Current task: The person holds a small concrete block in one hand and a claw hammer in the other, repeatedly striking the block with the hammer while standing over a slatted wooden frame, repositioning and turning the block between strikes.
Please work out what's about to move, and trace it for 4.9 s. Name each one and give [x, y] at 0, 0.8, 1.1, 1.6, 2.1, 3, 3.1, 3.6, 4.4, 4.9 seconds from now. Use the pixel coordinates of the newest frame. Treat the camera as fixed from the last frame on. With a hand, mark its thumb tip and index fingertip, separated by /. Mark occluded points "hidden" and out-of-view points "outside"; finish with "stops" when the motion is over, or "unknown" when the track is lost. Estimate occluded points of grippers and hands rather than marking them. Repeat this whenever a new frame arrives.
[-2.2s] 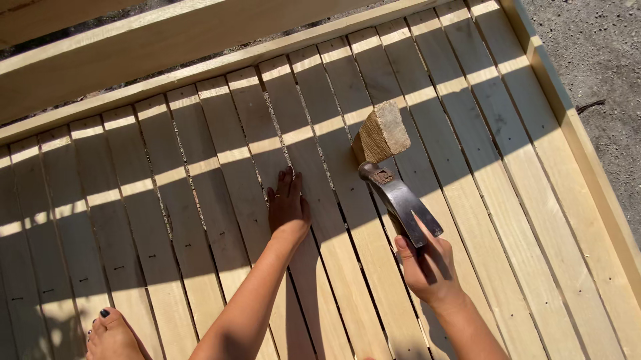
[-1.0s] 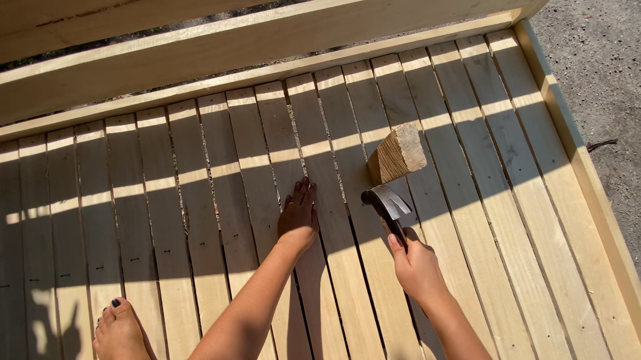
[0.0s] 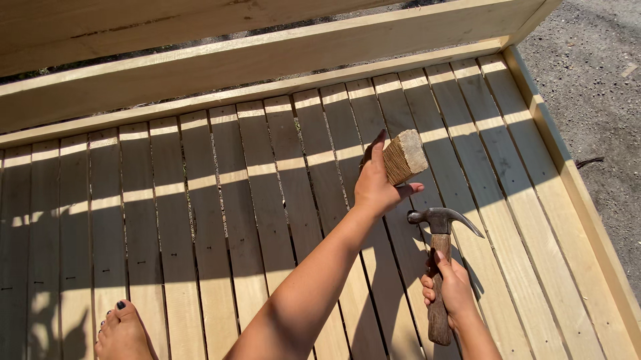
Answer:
claw hammer with wooden handle: [441, 255] [450, 240] [438, 228] [423, 225] [447, 248] [364, 190] [380, 170] [385, 176] [346, 183] [388, 192]
tapered wooden wedge block: [401, 159] [424, 206] [343, 125] [288, 162] [259, 195] [316, 197] [302, 175] [273, 191] [316, 180] [322, 182]
left hand: [413, 190]/[381, 142] [442, 186]/[426, 160] [371, 151]/[360, 124] [315, 179]/[309, 158] [295, 210]/[282, 183] [333, 194]/[319, 176] [325, 185]/[314, 165] [306, 196]/[294, 175] [330, 191]/[317, 172] [345, 198]/[325, 176]
right hand: [439, 253]/[430, 266] [451, 235]/[438, 249] [436, 226]/[426, 237] [421, 222]/[412, 234] [444, 250]/[437, 263] [376, 238]/[384, 221] [383, 221]/[394, 228] [396, 233]/[404, 241] [349, 216]/[363, 210] [380, 218]/[381, 227]

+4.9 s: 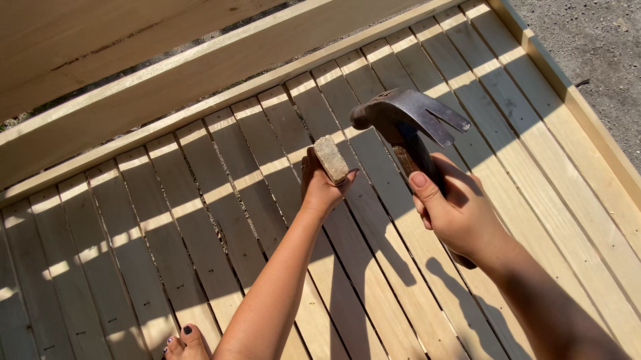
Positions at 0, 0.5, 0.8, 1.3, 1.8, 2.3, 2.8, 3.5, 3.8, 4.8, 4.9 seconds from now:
claw hammer with wooden handle: [411, 150] [419, 174] [400, 220] [376, 218] [391, 209] [399, 209] [380, 200] [270, 254] [314, 226] [405, 194] [418, 198]
tapered wooden wedge block: [330, 161] [341, 166] [344, 168] [350, 170] [350, 167] [284, 138] [270, 176] [287, 206] [285, 182] [306, 184] [306, 184]
left hand: [356, 172]/[331, 155] [361, 177]/[344, 163] [362, 186]/[355, 176] [356, 188]/[350, 180] [364, 189]/[344, 150] [321, 166]/[300, 136] [300, 195]/[284, 168] [315, 211]/[300, 184] [319, 207]/[307, 184] [322, 197]/[311, 177] [324, 198]/[313, 176]
right hand: [411, 176]/[410, 187] [420, 215]/[417, 215] [381, 234]/[389, 223] [371, 226]/[380, 225] [381, 223]/[385, 230] [402, 200]/[391, 216] [380, 197]/[372, 212] [285, 281]/[304, 278] [318, 256]/[329, 258] [408, 222]/[397, 224] [418, 219]/[406, 223]

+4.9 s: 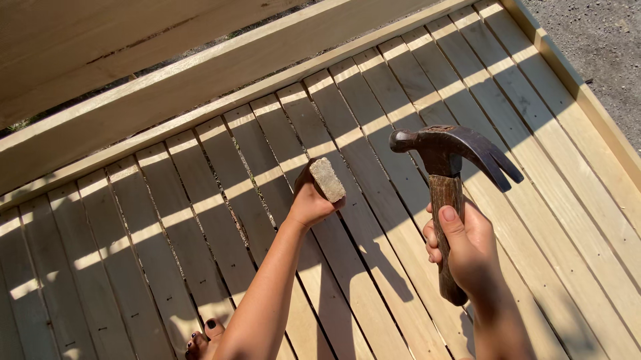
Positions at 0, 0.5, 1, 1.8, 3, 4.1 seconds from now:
claw hammer with wooden handle: [446, 190] [424, 201] [426, 210] [414, 218] [342, 141] [455, 209]
tapered wooden wedge block: [325, 180] [325, 181] [326, 179] [330, 174] [260, 218] [330, 183]
left hand: [344, 193]/[333, 172] [341, 195]/[332, 176] [340, 194]/[329, 173] [345, 189]/[332, 165] [289, 218]/[268, 193] [339, 199]/[315, 173]
right hand: [448, 210]/[432, 216] [422, 218]/[411, 224] [411, 233]/[401, 234] [394, 235]/[390, 238] [332, 144]/[341, 159] [407, 243]/[415, 213]

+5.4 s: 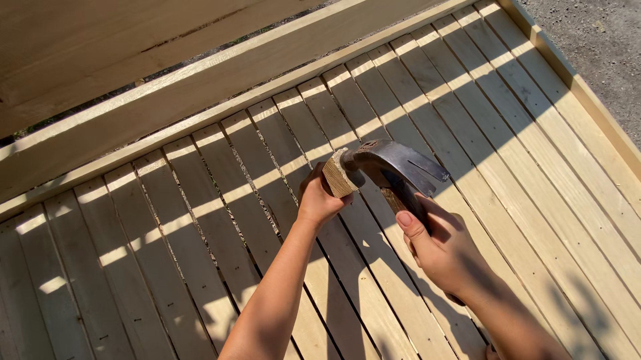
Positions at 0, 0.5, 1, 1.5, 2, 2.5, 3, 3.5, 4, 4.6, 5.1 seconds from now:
claw hammer with wooden handle: [398, 185] [377, 216] [385, 211] [385, 215] [439, 211] [426, 199] [418, 175] [388, 153] [386, 170] [388, 164] [384, 122]
tapered wooden wedge block: [340, 174] [344, 173] [347, 175] [344, 174] [343, 173] [340, 169] [302, 155] [268, 193] [263, 211] [284, 194] [307, 162]
left hand: [354, 189]/[339, 165] [353, 190]/[338, 164] [351, 195]/[338, 165] [321, 179]/[331, 153] [327, 192]/[316, 158] [353, 185]/[339, 157] [335, 170]/[308, 141] [294, 204]/[273, 176] [284, 216]/[263, 189] [304, 199]/[284, 172] [326, 172]/[302, 148]
right hand: [400, 214]/[404, 229] [374, 217]/[378, 224] [382, 218]/[385, 229] [374, 224]/[378, 225] [440, 206]/[435, 228] [430, 195]/[420, 214] [424, 161]/[407, 181] [395, 142]/[378, 163] [392, 161]/[379, 181] [393, 155]/[381, 176] [395, 135]/[387, 153]

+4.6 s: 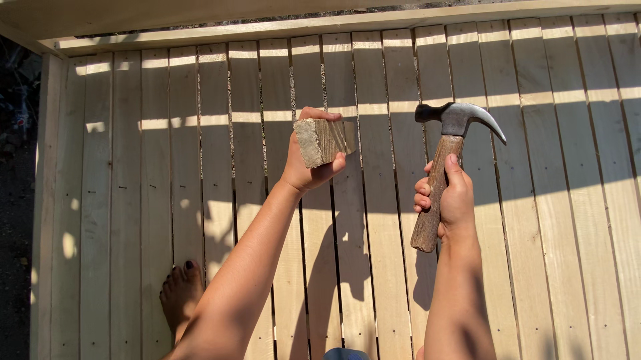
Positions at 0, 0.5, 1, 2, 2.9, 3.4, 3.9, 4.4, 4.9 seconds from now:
claw hammer with wooden handle: [447, 160] [469, 106] [487, 119] [457, 127] [561, 191] [411, 184] [427, 189] [402, 206] [386, 184]
tapered wooden wedge block: [324, 141] [361, 118] [377, 118] [380, 108] stops
left hand: [341, 156]/[334, 121] [377, 139]/[363, 104] [391, 141]/[379, 101] [397, 132]/[385, 92] [295, 156]/[289, 128] [307, 152]/[305, 149] [291, 156]/[294, 157] [293, 155]/[291, 153] [289, 156]/[278, 130]
right hand: [457, 153]/[432, 169] [475, 126]/[453, 144] [464, 162]/[458, 175] [445, 163]/[453, 179] [491, 206]/[477, 168] [404, 211]/[409, 225] [401, 215]/[399, 217] [378, 206]/[382, 205] [379, 182]/[387, 200]

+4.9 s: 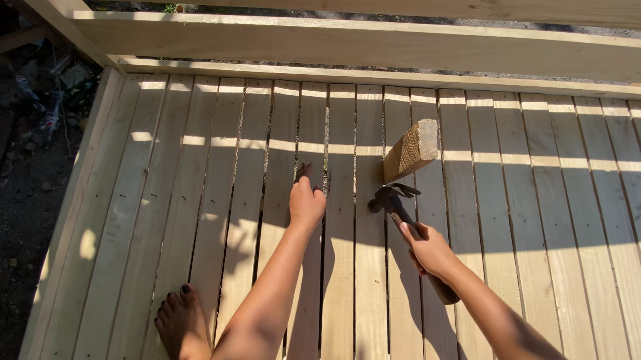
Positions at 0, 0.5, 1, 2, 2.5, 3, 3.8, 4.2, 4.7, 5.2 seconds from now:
claw hammer with wooden handle: [408, 226] [486, 176] [466, 171] [423, 194] [458, 192] [424, 166] [458, 195] [400, 238] [400, 221] [404, 224]
tapered wooden wedge block: [412, 151] [410, 135] [437, 211] [294, 186] [342, 177] [375, 149] [382, 147] [389, 151] stops
left hand: [314, 189]/[307, 164] [412, 159]/[401, 128] [416, 219]/[421, 190] [304, 193]/[292, 164] [354, 182]/[348, 154] [381, 159]/[375, 130] [385, 171]/[378, 132] [343, 161]/[348, 131] [296, 175]/[285, 155] [294, 175]/[285, 156]
right hand: [401, 223]/[407, 242] [472, 176]/[473, 191] [448, 174]/[457, 182] [414, 213]/[430, 220] [446, 201]/[459, 213] [428, 191]/[436, 191] [465, 222]/[462, 235] [396, 248]/[396, 261] [393, 232]/[382, 240] [391, 239]/[380, 241]

